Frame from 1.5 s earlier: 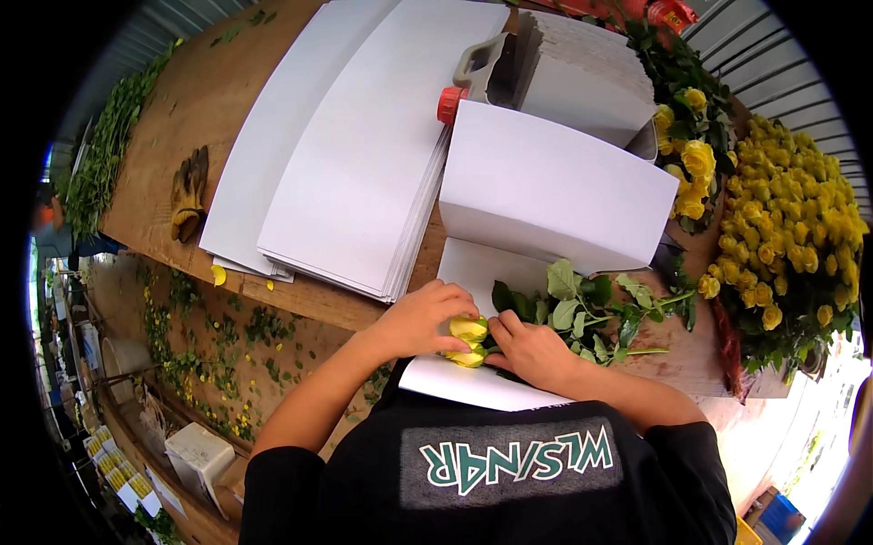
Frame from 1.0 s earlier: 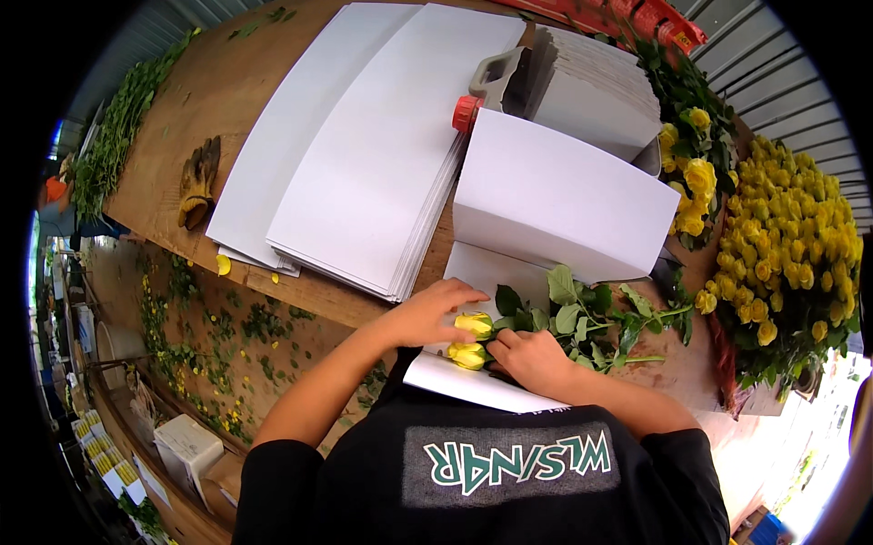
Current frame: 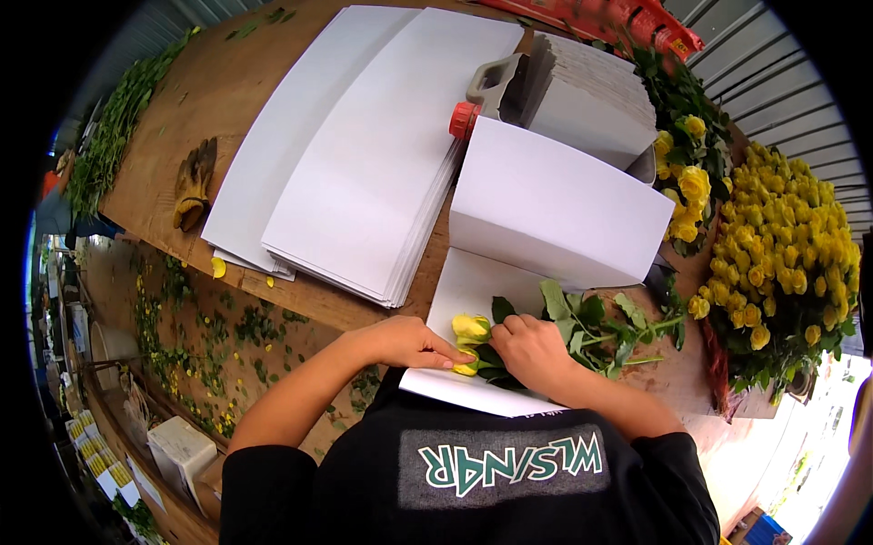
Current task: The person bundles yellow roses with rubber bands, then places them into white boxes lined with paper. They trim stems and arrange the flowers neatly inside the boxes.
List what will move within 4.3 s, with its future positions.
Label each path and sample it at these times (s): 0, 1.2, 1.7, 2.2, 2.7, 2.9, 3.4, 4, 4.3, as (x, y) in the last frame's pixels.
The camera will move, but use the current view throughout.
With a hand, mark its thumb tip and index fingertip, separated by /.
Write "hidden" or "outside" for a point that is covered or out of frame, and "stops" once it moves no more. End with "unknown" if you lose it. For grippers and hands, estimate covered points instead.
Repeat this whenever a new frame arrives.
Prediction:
yellow rose: (471, 328) (457, 339) (448, 338) (449, 339) (449, 335) (448, 337) (450, 339) stops
pair of yellow roses: hidden (762, 327) (750, 328) (761, 350) (776, 377) (789, 390) (735, 333) (789, 404) (800, 414)
small yellow rose: hidden hidden hidden hidden (763, 301) (776, 306) (756, 315) (791, 341) (784, 359)
left hand: (451, 367)/(466, 360) (461, 371)/(471, 332) (454, 366)/(461, 331) stops
right hand: (504, 345)/(504, 339) (481, 362)/(489, 345) (764, 348)/(768, 342) (763, 354)/(771, 349) (772, 373)/(776, 368) (784, 385)/(789, 386) (731, 339)/(750, 326) (785, 387)/(792, 386) (791, 398)/(805, 396)

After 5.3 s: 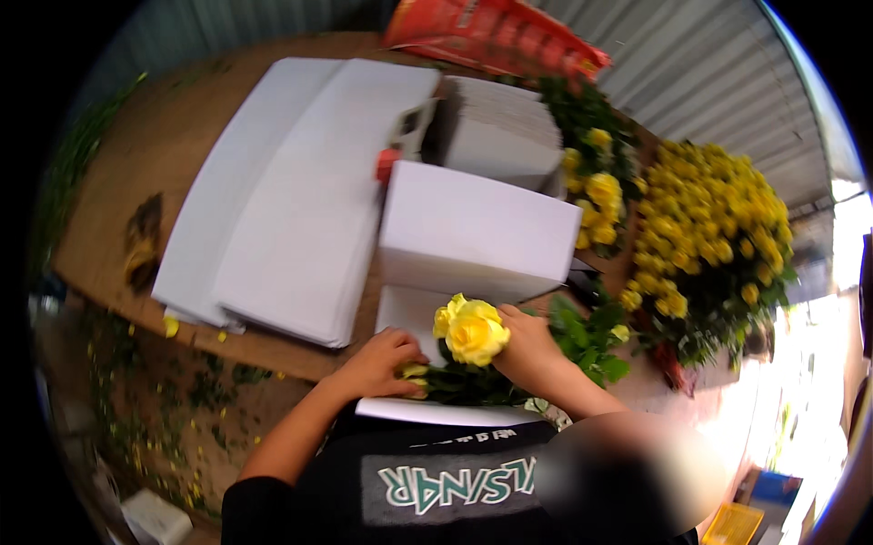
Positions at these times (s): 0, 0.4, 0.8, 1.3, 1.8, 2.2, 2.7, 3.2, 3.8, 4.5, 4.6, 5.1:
pair of yellow roses: (471, 328) (422, 340) (419, 321) (417, 323) (417, 322) (415, 327) stops
small yellow rose: (619, 334) (615, 331) (616, 332) (616, 332) (616, 332) (616, 332) (616, 332) (610, 333) (721, 343) (707, 267) (645, 282) (420, 298)
left hand: (419, 393)/(421, 362) (415, 391)/(420, 366) (410, 394)/(429, 367) (420, 383)/(432, 363) (413, 380)/(423, 363) (414, 379)/(424, 360) (400, 364)/(412, 352) (404, 389)/(412, 352) (405, 388)/(414, 350) (416, 387)/(423, 348) (415, 388)/(421, 349) (423, 387)/(426, 351)
right hand: (490, 341)/(481, 318) (453, 360)/(452, 349) (444, 347)/(444, 340) (445, 349)/(445, 345) (447, 317)/(452, 311) (444, 328)/(446, 320) (439, 329)/(439, 324) (630, 336)/(626, 330) (710, 338)/(718, 327) (712, 296)/(712, 285) (667, 304)/(661, 293) (457, 302)/(449, 294)

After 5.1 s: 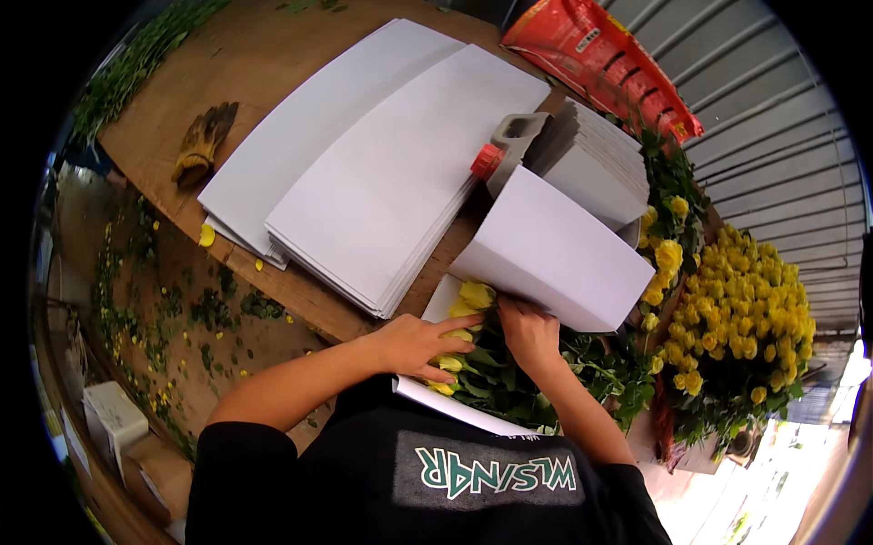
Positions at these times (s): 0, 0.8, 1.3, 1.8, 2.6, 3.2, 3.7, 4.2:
white paper sheet: (396, 174) (396, 174) (396, 174) (404, 165) (374, 172) (608, 234) (558, 257) (561, 253)
left hand: (450, 382)/(465, 349) (453, 368)/(463, 344) (436, 356)/(448, 327) (353, 290)/(360, 282) (267, 158)/(327, 144) (552, 217)/(540, 147) (490, 385)/(527, 338) (484, 382)/(513, 337)
right hand: (509, 312)/(505, 302) (504, 315)/(505, 306) (467, 341)/(484, 296) (477, 334)/(479, 293) (504, 275)/(510, 280) (533, 401)/(534, 411) (522, 402)/(530, 416) (517, 409)/(531, 424)

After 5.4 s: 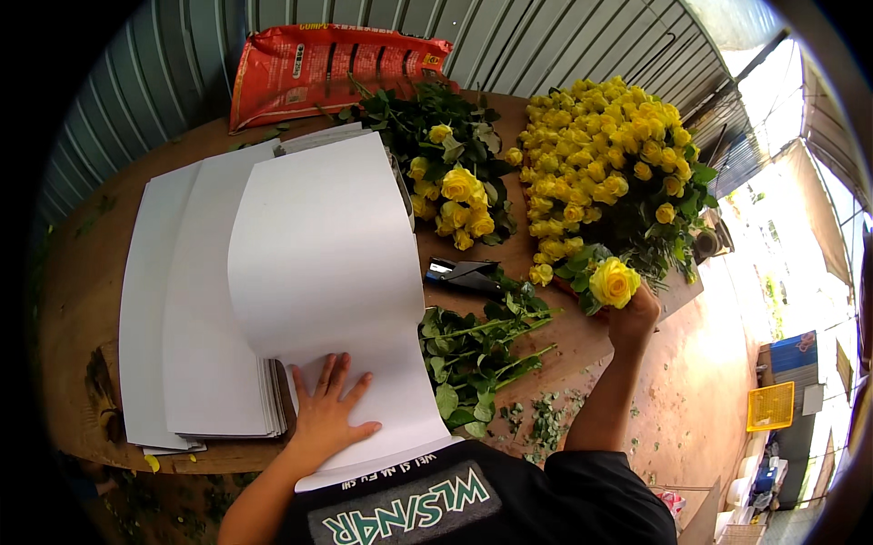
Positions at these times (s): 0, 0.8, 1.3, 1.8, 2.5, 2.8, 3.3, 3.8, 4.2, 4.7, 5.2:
yellow rose: (614, 282) (347, 425) (347, 425) (347, 425) (347, 425) (347, 425) (347, 425) (347, 425) (347, 425) (347, 425) (335, 424)
pair of yellow roses: hidden (588, 261) (576, 281) (654, 282) (669, 310) (560, 133) (465, 143) hidden hidden hidden hidden
pair of yellow roses: hidden hidden hidden hidden (571, 255) (571, 255) (582, 241) (625, 266) (641, 288) (413, 421) (381, 435)
right hand: (611, 283)/(613, 270) (604, 255)/(601, 242) (586, 282)/(582, 269) (643, 276)/(646, 259) (674, 285)/(679, 260) (581, 115)/(552, 91) (604, 233)/(602, 230) (620, 264)/(622, 247) (619, 298)/(622, 270) (408, 428)/(398, 416) (382, 430)/(372, 423)

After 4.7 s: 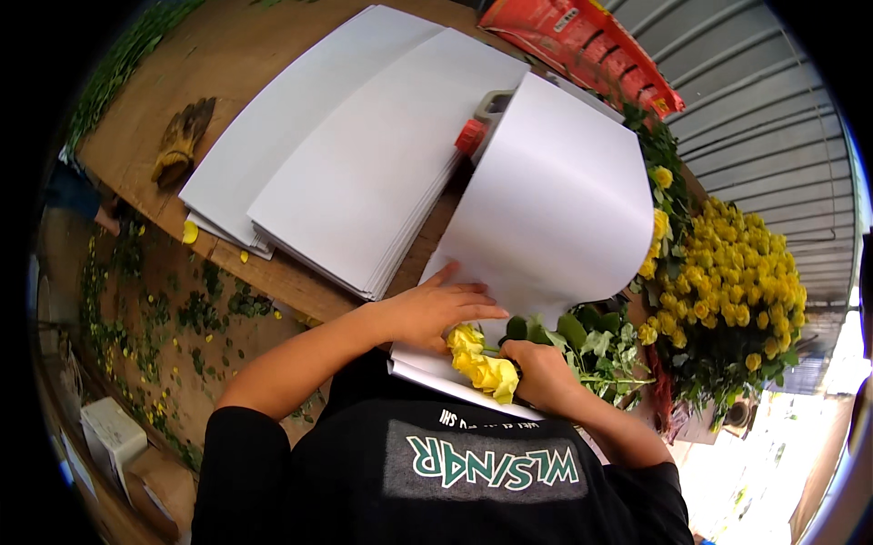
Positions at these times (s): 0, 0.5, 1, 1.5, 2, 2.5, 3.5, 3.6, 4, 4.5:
yellow rose: (465, 339) (448, 330) (444, 336) (441, 337) (441, 337) (438, 334) (429, 336) stops
pair of yellow roses: (488, 373) (445, 365) (466, 351) (438, 339) (431, 344) (433, 344) (405, 337) stops
left hand: (449, 348)/(501, 316) (432, 339)/(463, 329) (436, 359)/(458, 327) (416, 334)/(406, 296) (396, 342)/(385, 342) (448, 343)/(458, 315) (432, 365)/(442, 313) stops
right hand: (504, 377)/(503, 362) (474, 364)/(468, 352) (518, 354)/(514, 334) (472, 352)/(486, 326) (461, 352)/(480, 327) (472, 347)/(486, 325) (567, 314)/(566, 303) (660, 295)/(657, 290) (690, 331)/(690, 324) (682, 337)/(690, 326)

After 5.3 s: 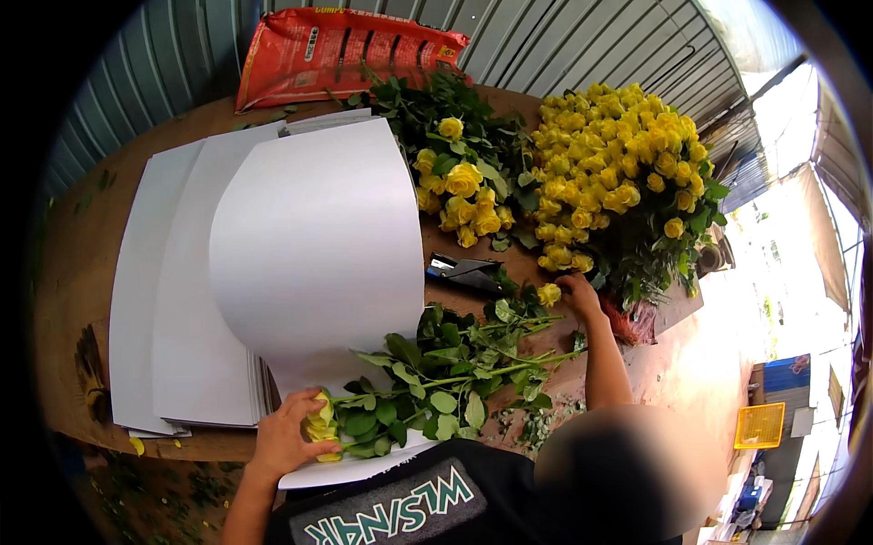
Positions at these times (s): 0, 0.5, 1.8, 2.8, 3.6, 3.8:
yellow rose: (548, 294) (668, 282) (690, 314) (382, 415) (361, 363) (427, 411)
yellow rose: (582, 263) (582, 263) (675, 283) (365, 383) (315, 374) (315, 374)
left hand: (340, 450)/(316, 406) (339, 449)/(317, 405) (336, 446)/(317, 403) (347, 441)/(329, 395) (350, 438)/(338, 400) (348, 438)/(337, 398)
right hand: (564, 294)/(562, 280) (646, 273)/(647, 271) (675, 292)/(681, 278) (443, 378)/(427, 360) (407, 352)/(400, 332) (455, 364)/(462, 352)

